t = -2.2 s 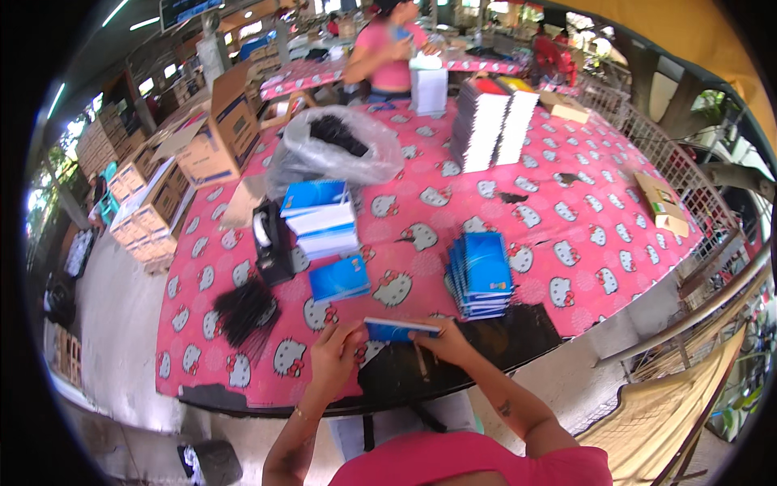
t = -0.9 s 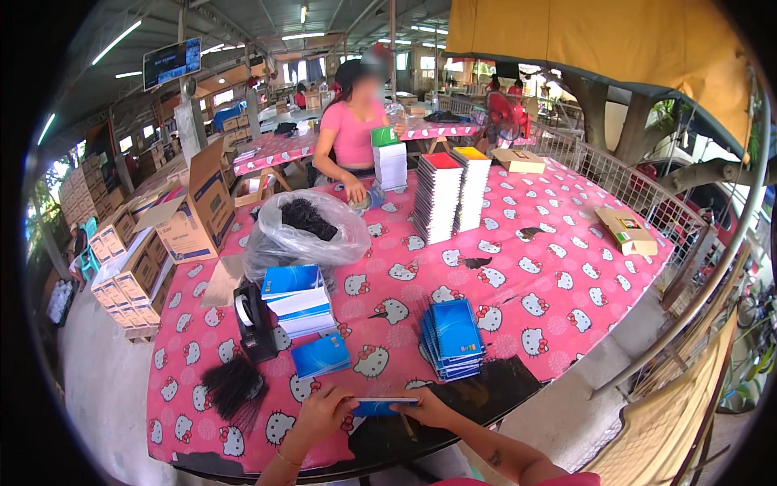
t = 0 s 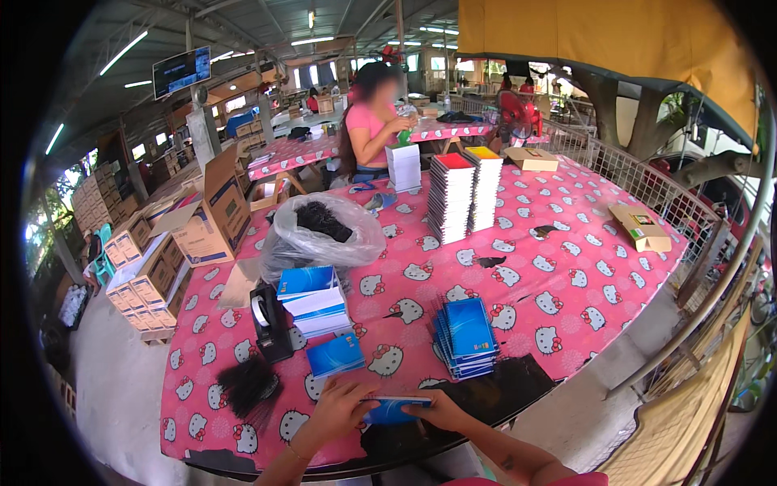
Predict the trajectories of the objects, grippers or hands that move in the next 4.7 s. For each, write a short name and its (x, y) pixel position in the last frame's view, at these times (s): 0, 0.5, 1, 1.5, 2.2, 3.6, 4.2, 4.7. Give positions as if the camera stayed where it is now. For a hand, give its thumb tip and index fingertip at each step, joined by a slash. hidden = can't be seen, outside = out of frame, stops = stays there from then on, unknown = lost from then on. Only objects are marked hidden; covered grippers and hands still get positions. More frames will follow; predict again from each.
blue notebook: (393, 408) (392, 412) (388, 417) (396, 412) (403, 410) (410, 409) stops
black spiral coil: (364, 397) (364, 402) (367, 402) (381, 405) (398, 406) (410, 404) stops
left hand: (377, 405)/(372, 395) (375, 412)/(371, 400) (383, 418)/(355, 379) (396, 421)/(377, 386) (408, 425)/(393, 394) (406, 412)/(403, 401) stops
right hand: (404, 410)/(396, 399) (402, 414)/(393, 402) (393, 415)/(386, 405) (392, 414)/(383, 399) (397, 415)/(388, 402) (420, 410)/(417, 398) (423, 406)/(419, 401) (415, 406)/(421, 399)

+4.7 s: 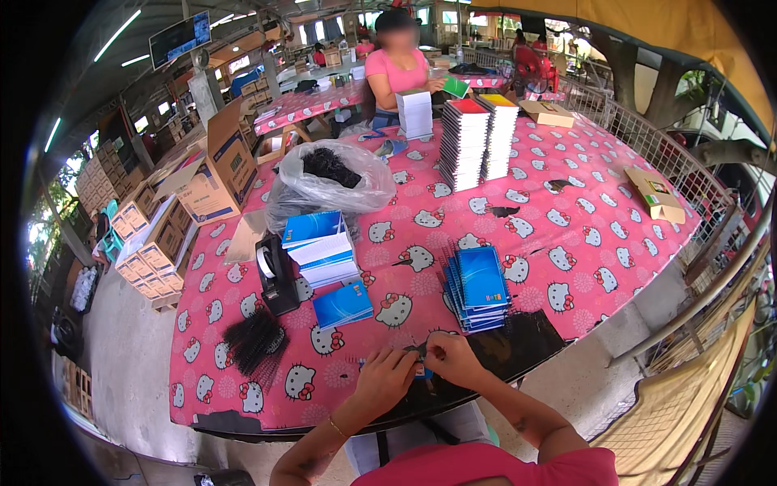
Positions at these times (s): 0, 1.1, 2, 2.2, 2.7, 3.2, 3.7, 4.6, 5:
blue notebook: (419, 366) (478, 277) stops
blue notebook: (342, 305) (356, 312) (399, 355) (397, 359) (403, 356) (403, 354) (404, 356) (404, 363) (396, 357)
black spiral coil: hidden hidden hidden (280, 355) (354, 359) (352, 356) (356, 352) (378, 346) (369, 344)
left hand: (416, 369)/(416, 358) (341, 330)/(345, 316) (267, 353)/(263, 346) (294, 355)/(291, 350) (362, 363)/(359, 349) (357, 357)/(354, 354) (365, 353)/(359, 347) (399, 362)/(370, 322) (421, 405)/(399, 369)
right hand: (424, 360)/(430, 352) (430, 342)/(440, 298) (410, 359)/(401, 344) (408, 364)/(401, 350) (417, 361)/(410, 349) (417, 360)/(408, 346) (418, 361)/(410, 350) (407, 365)/(401, 353) (407, 362)/(400, 348)

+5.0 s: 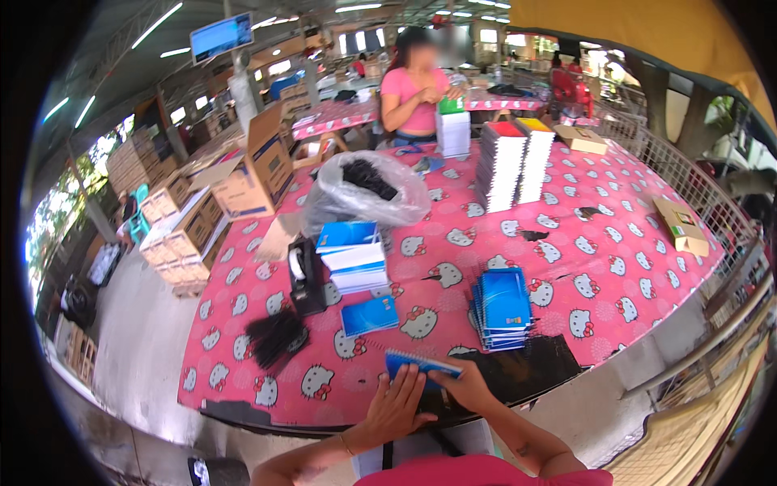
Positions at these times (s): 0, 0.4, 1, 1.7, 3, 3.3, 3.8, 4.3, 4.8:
blue notebook: (420, 367) (428, 374) (417, 370) (439, 374) (509, 299) stops
blue notebook: (369, 316) (369, 316) (369, 316) (369, 316) (395, 356) (384, 344) (419, 370) (425, 364) (420, 362)
blue notebook: hidden hidden hidden hidden hidden (398, 360) (386, 355) (388, 330) (388, 330)
black spiral coil: (395, 351) (421, 366) (397, 357) (437, 367) hidden hidden hidden hidden hidden
left hand: (436, 416)/(420, 378) (437, 381)/(416, 341) (445, 406)/(436, 367) (438, 373)/(436, 363) (392, 381)/(384, 346) (378, 366)/(378, 355) (375, 376)/(372, 356) (301, 351)/(295, 342) (387, 370)/(382, 349)
right hand: (430, 373)/(424, 359) (424, 380)/(417, 364) (433, 376)/(425, 365) (452, 373)/(448, 364) (436, 370)/(437, 340) (422, 376)/(421, 346) (444, 374)/(446, 362) (442, 371)/(438, 358) (435, 370)/(428, 359)

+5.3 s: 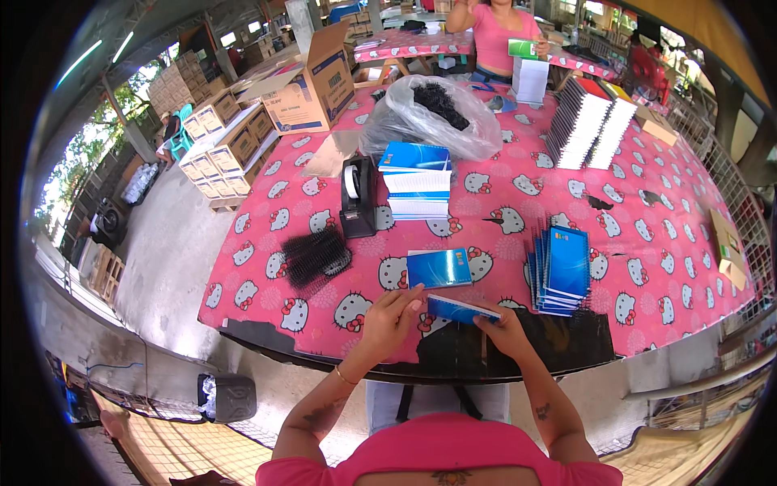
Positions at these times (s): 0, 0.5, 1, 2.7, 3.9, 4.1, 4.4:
black spiral coil: (414, 295) (418, 292) (429, 294) (448, 289) (448, 302) (457, 307) (471, 315)
left hand: (417, 306)/(418, 288) (420, 297)/(420, 291) (433, 303)/(433, 282) (465, 351)/(454, 300) (471, 350)/(472, 310) (475, 342)/(476, 302) (468, 321)/(474, 304)
right hand: (475, 319)/(469, 304) (475, 319)/(470, 305) (476, 320)/(470, 307) (474, 326)/(469, 308) (463, 330)/(459, 312) (463, 329)/(460, 309) (472, 328)/(472, 306)

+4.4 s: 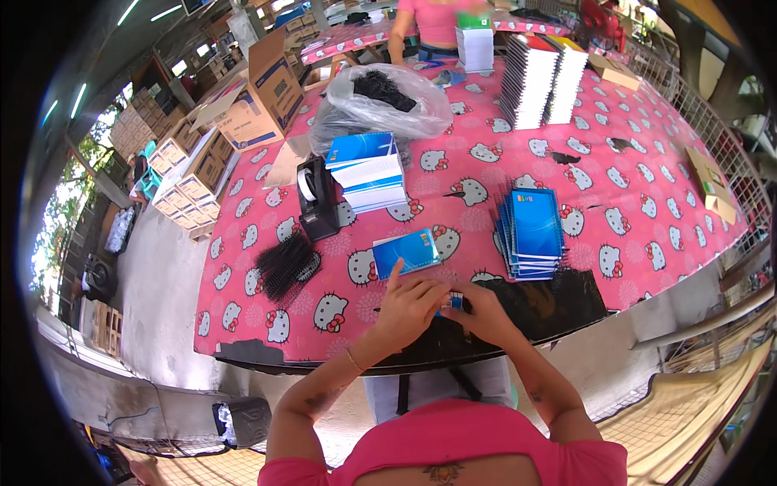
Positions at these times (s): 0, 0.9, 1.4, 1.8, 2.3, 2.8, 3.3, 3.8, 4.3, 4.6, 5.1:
blue notebook: (447, 303) (481, 267) (537, 216) stops
blue notebook: (406, 253) (406, 253) (431, 345) (425, 300) (425, 301) (429, 296) (429, 295) (423, 298) (432, 298) (432, 298) (430, 304)
black spiral coil: hidden hidden hidden hidden (308, 274) (361, 302) (377, 292) (383, 294) (386, 275) (388, 281) (389, 298)
left hand: (444, 302)/(447, 284) (420, 237)/(423, 218) (427, 374)/(424, 322) (312, 278)/(306, 266) (328, 279)/(321, 266) (375, 298)/(369, 288) (383, 300)/(381, 288) (392, 301)/(389, 287) (424, 312)/(397, 274) (420, 307)/(396, 273) (404, 307)/(400, 296)
right hand: (450, 308)/(446, 286) (500, 283)/(498, 253) (457, 369)/(444, 339) (455, 302)/(449, 292) (436, 302)/(442, 284) (439, 300)/(436, 290) (441, 299)/(435, 288) (439, 301)/(432, 290) (441, 298)/(438, 286) (438, 299)/(436, 286) (442, 307)/(437, 294)

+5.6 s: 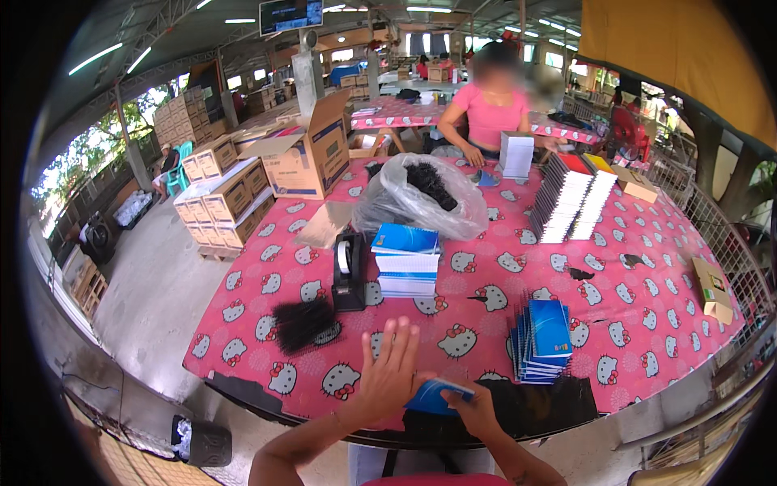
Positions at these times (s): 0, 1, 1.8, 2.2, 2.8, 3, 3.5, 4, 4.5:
blue notebook: (437, 396) (451, 377) (453, 376) (438, 377) (459, 382) (457, 383) (528, 336) (551, 333) (537, 334)
black spiral coil: (413, 375) (429, 367) (447, 371) (438, 370) (460, 378) (458, 380) hidden hidden hidden
left hand: (438, 391)/(419, 345) (462, 406)/(455, 370) (456, 393)/(457, 363) (456, 397)/(457, 370) (454, 381)/(455, 370) (450, 384)/(452, 372) (500, 352)/(507, 330) (526, 314)/(520, 321) (536, 326)/(541, 325)
right hand: (448, 393)/(446, 383) (456, 384)/(458, 368) (449, 387)/(447, 368) (448, 383)/(447, 363) (473, 382)/(471, 374) (467, 384)/(471, 376) (528, 348)/(541, 324) (572, 328)/(562, 330) (550, 337)/(557, 327)

